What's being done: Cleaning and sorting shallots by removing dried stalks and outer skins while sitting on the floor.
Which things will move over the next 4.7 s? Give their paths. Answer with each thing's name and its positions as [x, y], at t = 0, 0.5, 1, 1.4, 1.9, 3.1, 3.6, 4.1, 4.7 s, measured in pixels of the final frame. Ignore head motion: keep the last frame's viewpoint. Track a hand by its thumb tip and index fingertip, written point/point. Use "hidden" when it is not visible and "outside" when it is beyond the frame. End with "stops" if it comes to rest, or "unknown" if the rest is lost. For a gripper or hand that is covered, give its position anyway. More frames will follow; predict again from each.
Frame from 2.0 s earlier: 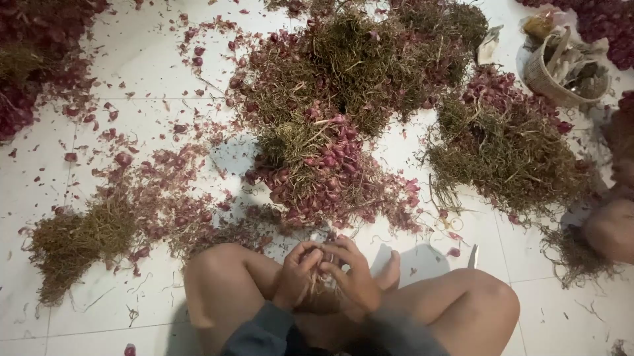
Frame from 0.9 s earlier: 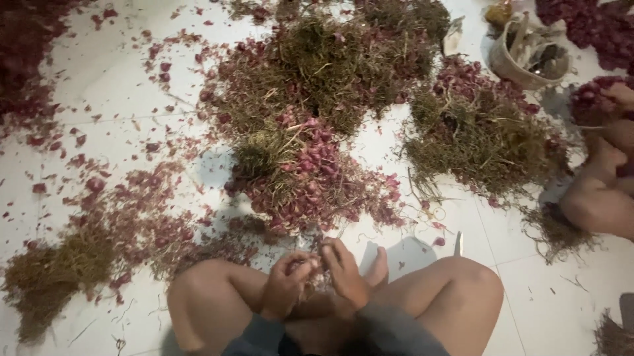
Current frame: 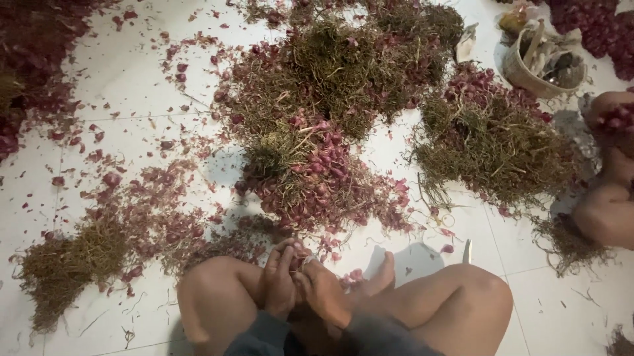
bunch of red shallots with dried stalks: [296, 261] [286, 257] [288, 254] [263, 253] [213, 249] [283, 242] [310, 252] stops
left hand: [288, 249]/[293, 241] [272, 245]/[279, 236] [282, 240]/[304, 242] [264, 243]/[271, 244] [210, 228]/[229, 219] [301, 254]/[301, 235] [324, 253]/[330, 251] [317, 254]/[330, 255] [309, 251]/[318, 254]
right hand: [299, 274]/[301, 284] [293, 270]/[294, 281] [298, 265]/[296, 269] [306, 274]/[312, 286] [366, 238]/[354, 222] [370, 238]/[358, 226] [335, 251]/[329, 243] [327, 252]/[325, 251] [319, 261]/[314, 239]

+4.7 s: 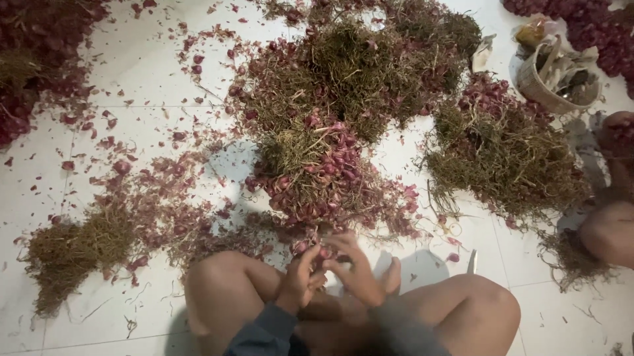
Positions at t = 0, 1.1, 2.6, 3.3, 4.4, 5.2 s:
bunch of red shallots with dried stalks: [311, 251] [299, 249] [260, 240] [280, 239] [300, 245] [294, 240]
red shallot with dried stalk: hidden hidden hidden [403, 198] [331, 240] hidden
left hand: [314, 251]/[322, 254] [312, 249]/[319, 261] [266, 231]/[281, 232] [283, 239]/[301, 239] [316, 253]/[322, 243] [300, 239]/[319, 237]
right hand: [324, 262]/[320, 240] [390, 236]/[390, 226] [358, 211]/[359, 204] [395, 210]/[402, 199] [340, 245]/[336, 228] [306, 251]/[304, 240]

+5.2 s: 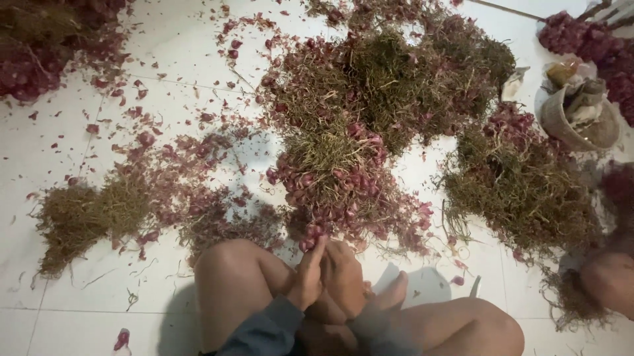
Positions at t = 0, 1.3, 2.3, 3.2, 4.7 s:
bunch of red shallots with dried stalks: [312, 239] [295, 232] [301, 236] [311, 242] [294, 233]
left hand: [319, 240]/[337, 240] [297, 232]/[312, 237] [310, 239]/[320, 247] [319, 243]/[332, 248] [304, 233]/[316, 240]
right hand: [323, 252]/[322, 241] [388, 175]/[385, 167] [453, 243]/[459, 218] [327, 240]/[323, 230] [377, 247]/[374, 243]

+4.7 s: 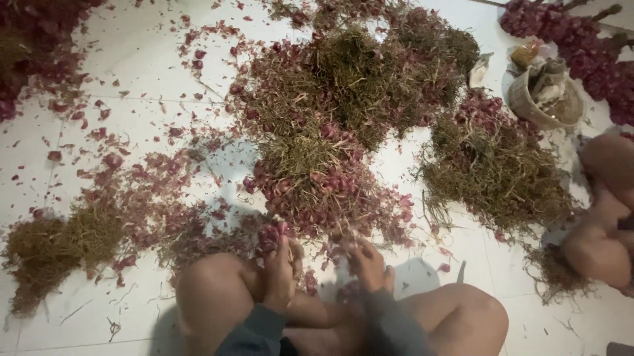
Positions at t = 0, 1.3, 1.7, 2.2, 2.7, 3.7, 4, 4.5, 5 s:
bunch of red shallots with dried stalks: [273, 241] [327, 261] [320, 258] [315, 253] [314, 253] [319, 258] [317, 255] [317, 259] [325, 259]
left hand: [284, 239]/[296, 245] [336, 270]/[340, 277] [326, 265]/[336, 271] [320, 259]/[336, 265] [321, 259]/[334, 253] [320, 261]/[341, 274] [319, 255]/[337, 271] [313, 255]/[340, 268] [328, 264]/[345, 268]
right hand: [359, 244]/[356, 241] [358, 260]/[355, 262] [337, 281]/[349, 248] [413, 275]/[422, 256] [382, 285]/[367, 299] [327, 241]/[328, 244] [330, 240]/[329, 243] [325, 255]/[318, 250] [352, 228]/[347, 226]

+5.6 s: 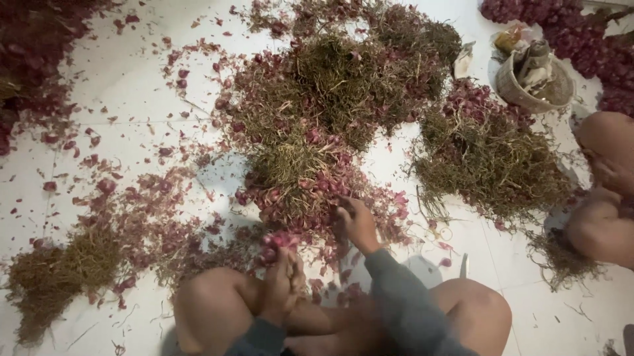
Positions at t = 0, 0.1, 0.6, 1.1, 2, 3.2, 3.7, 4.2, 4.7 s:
bunch of red shallots with dried stalks: [280, 248] [282, 250] [291, 253] [302, 260] [310, 262] [301, 257] [299, 256] [285, 254] [282, 253]
red shallot with dried stalk: hidden [335, 199] [397, 258] [341, 262] hidden hidden hidden hidden hidden
left hand: [281, 251]/[294, 258] [284, 253]/[300, 243] [294, 255]/[307, 269] [306, 265]/[320, 270] [316, 270]/[324, 280] [313, 258]/[325, 261] [312, 258]/[320, 277] [297, 253]/[299, 247] [294, 254]/[304, 250]
right hand: [341, 211]/[342, 200] [329, 208]/[334, 196] [397, 266]/[399, 257] [352, 285]/[341, 265] [339, 240]/[338, 242] [331, 263]/[327, 258] [329, 260]/[325, 256] [375, 275]/[370, 269] [630, 313]/outside

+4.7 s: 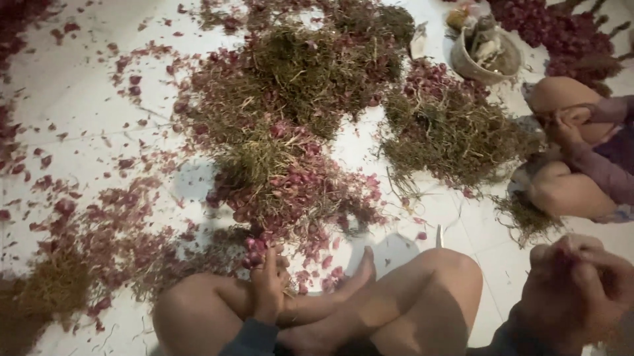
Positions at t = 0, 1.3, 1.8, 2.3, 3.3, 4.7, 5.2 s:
bunch of red shallots with dried stalks: [260, 252] [266, 249] [248, 254] [254, 252] [282, 256] [280, 258] [269, 256]
red shallot with dried stalk: hidden hidden [325, 218] [310, 231] hidden hidden hidden
left hand: [272, 252]/[282, 247] [276, 250]/[288, 257] [261, 249]/[273, 247] [262, 251]/[276, 247] [297, 257]/[306, 265] [292, 262]/[301, 262] [288, 256]/[279, 273]
right hand: [578, 268]/[590, 258] [598, 321]/[607, 322] [333, 220]/[328, 216] [318, 231]/[314, 228] [300, 266]/[294, 253] [300, 278]/[294, 264] [373, 312]/[370, 299]

